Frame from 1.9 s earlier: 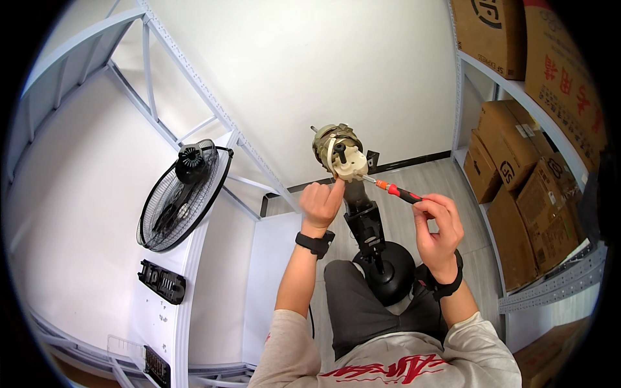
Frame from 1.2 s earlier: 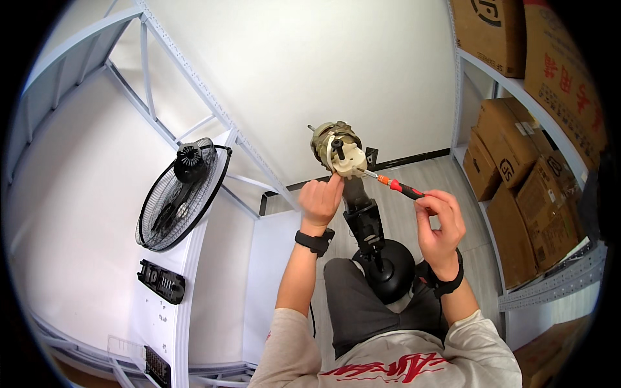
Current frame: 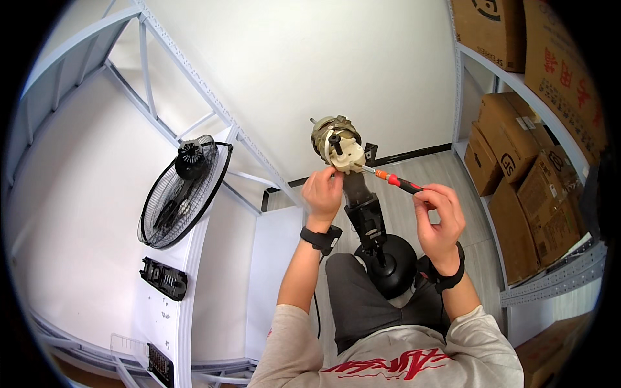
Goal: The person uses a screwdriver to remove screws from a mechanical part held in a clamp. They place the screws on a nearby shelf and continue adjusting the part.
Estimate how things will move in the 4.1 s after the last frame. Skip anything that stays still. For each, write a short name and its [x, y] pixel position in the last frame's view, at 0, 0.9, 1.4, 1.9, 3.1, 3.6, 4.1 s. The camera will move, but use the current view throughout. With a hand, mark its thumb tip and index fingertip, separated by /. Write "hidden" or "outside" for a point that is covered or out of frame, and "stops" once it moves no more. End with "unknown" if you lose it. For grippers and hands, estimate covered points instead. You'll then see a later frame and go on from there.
red and black screwdriver: [394, 179] [394, 179] [394, 178] [392, 184] [391, 184] [301, 239] [289, 249]
left hand: [339, 170]/[334, 169] [339, 169]/[334, 169] [339, 174]/[335, 172] [315, 181]/[316, 186] [326, 169]/[315, 177] [217, 282]/[214, 291] [169, 315]/[168, 323]
right hand: [419, 199]/[420, 194] [420, 198]/[422, 192] [420, 198]/[422, 192] [416, 203]/[418, 197] [416, 202]/[417, 197] [327, 242]/[325, 237] [315, 250]/[311, 246]

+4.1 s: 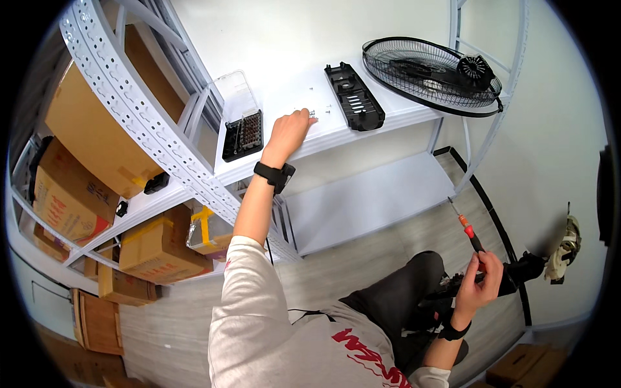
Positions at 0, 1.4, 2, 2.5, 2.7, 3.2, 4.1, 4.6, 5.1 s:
red and black screwdriver: [470, 231] [484, 248] [487, 253] [515, 286] [529, 316] [530, 311] [515, 289] [515, 284] [513, 282]
left hand: [314, 120]/[301, 122] [313, 121]/[303, 117] [297, 103]/[291, 105] [474, 224]/[473, 217] [524, 252]/[538, 235] [538, 253]/[555, 250] [536, 261]/[547, 267] stops
right hand: [476, 257]/[482, 253] [488, 274]/[494, 270] [491, 278]/[497, 274] [504, 311]/[517, 311] [513, 337]/[524, 338] [515, 333]/[526, 334] [508, 311]/[509, 301] [508, 307]/[508, 296] [505, 304]/[504, 293]

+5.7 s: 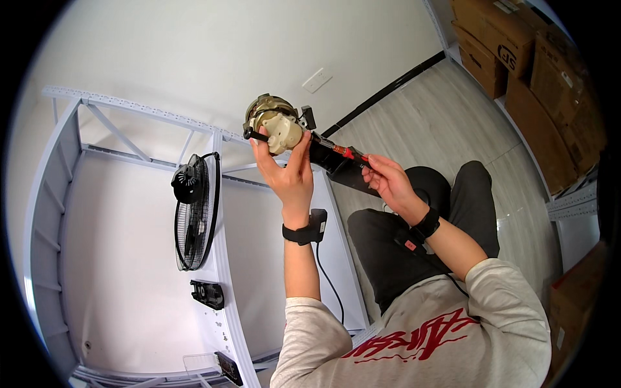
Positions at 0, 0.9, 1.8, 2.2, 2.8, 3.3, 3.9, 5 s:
left hand: [305, 145]/[307, 132] [304, 146]/[306, 133] [289, 156]/[306, 137] [288, 153]/[303, 138] [287, 154]/[301, 137] [303, 143]/[295, 128] [296, 133]/[287, 116] [295, 136]/[285, 119]
right hand: [373, 157]/[362, 159] [360, 165]/[351, 180] [361, 158]/[353, 165] [359, 162]/[349, 175] [358, 169]/[353, 163] [357, 170]/[347, 163] [351, 169]/[343, 163] [352, 166]/[344, 155]

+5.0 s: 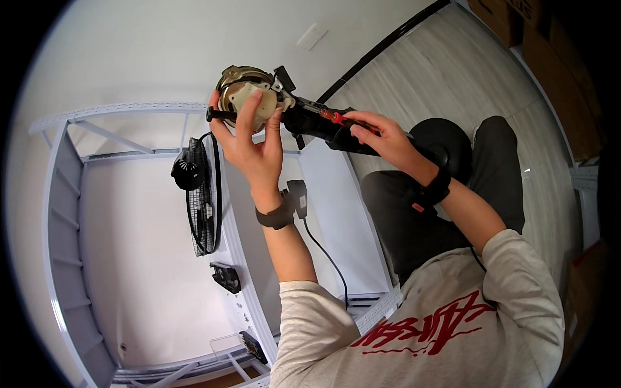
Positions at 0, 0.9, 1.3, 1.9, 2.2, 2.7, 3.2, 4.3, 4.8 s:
right hand: [352, 129]/[343, 118] [350, 132]/[342, 119] [341, 136]/[334, 126] [348, 131]/[346, 114] [356, 139]/[347, 126] [359, 127]/[356, 114] [357, 130]/[363, 116] [356, 128]/[359, 113] [359, 137]/[358, 122]

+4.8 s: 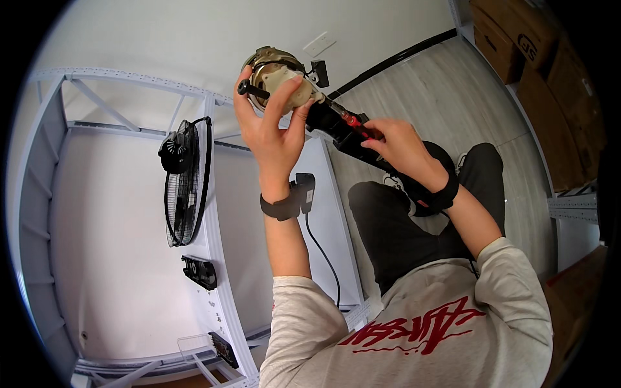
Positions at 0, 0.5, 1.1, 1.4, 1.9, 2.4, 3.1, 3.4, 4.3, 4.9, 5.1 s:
right hand: [366, 144]/[367, 129] [367, 136]/[373, 123] [368, 134]/[379, 120] [367, 137]/[377, 122] [371, 136]/[371, 120] [363, 136]/[374, 123] [357, 135]/[363, 122] [364, 142]/[365, 126] [369, 147]/[367, 126] [374, 149]/[370, 130] [376, 144]/[372, 125]

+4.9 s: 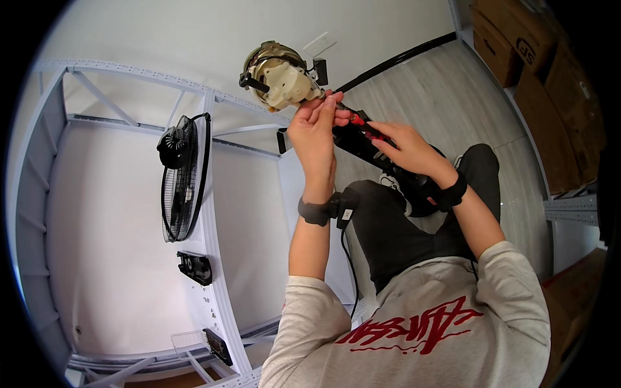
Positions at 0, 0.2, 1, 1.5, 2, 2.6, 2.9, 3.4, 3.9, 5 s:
red and black screwdriver: [357, 119] [358, 119] [356, 121] [356, 119] [357, 126] [361, 143] [334, 161] [282, 218] [281, 229] [298, 203]
left hand: [331, 96]/[330, 93] [335, 98]/[332, 94] [334, 100]/[330, 94] [332, 100]/[329, 93] [329, 99]/[335, 97] [334, 119]/[341, 114] [293, 146]/[299, 142] [220, 279]/[217, 277] [216, 303]/[213, 304] [218, 304]/[215, 303]
right hand: [372, 146]/[369, 127] [374, 141]/[371, 122] [370, 149]/[370, 132] [367, 147]/[369, 129] [367, 150]/[372, 135] [370, 164]/[373, 150] [345, 180]/[346, 166] [297, 232]/[294, 223] [295, 241]/[291, 232] [314, 222]/[312, 212]

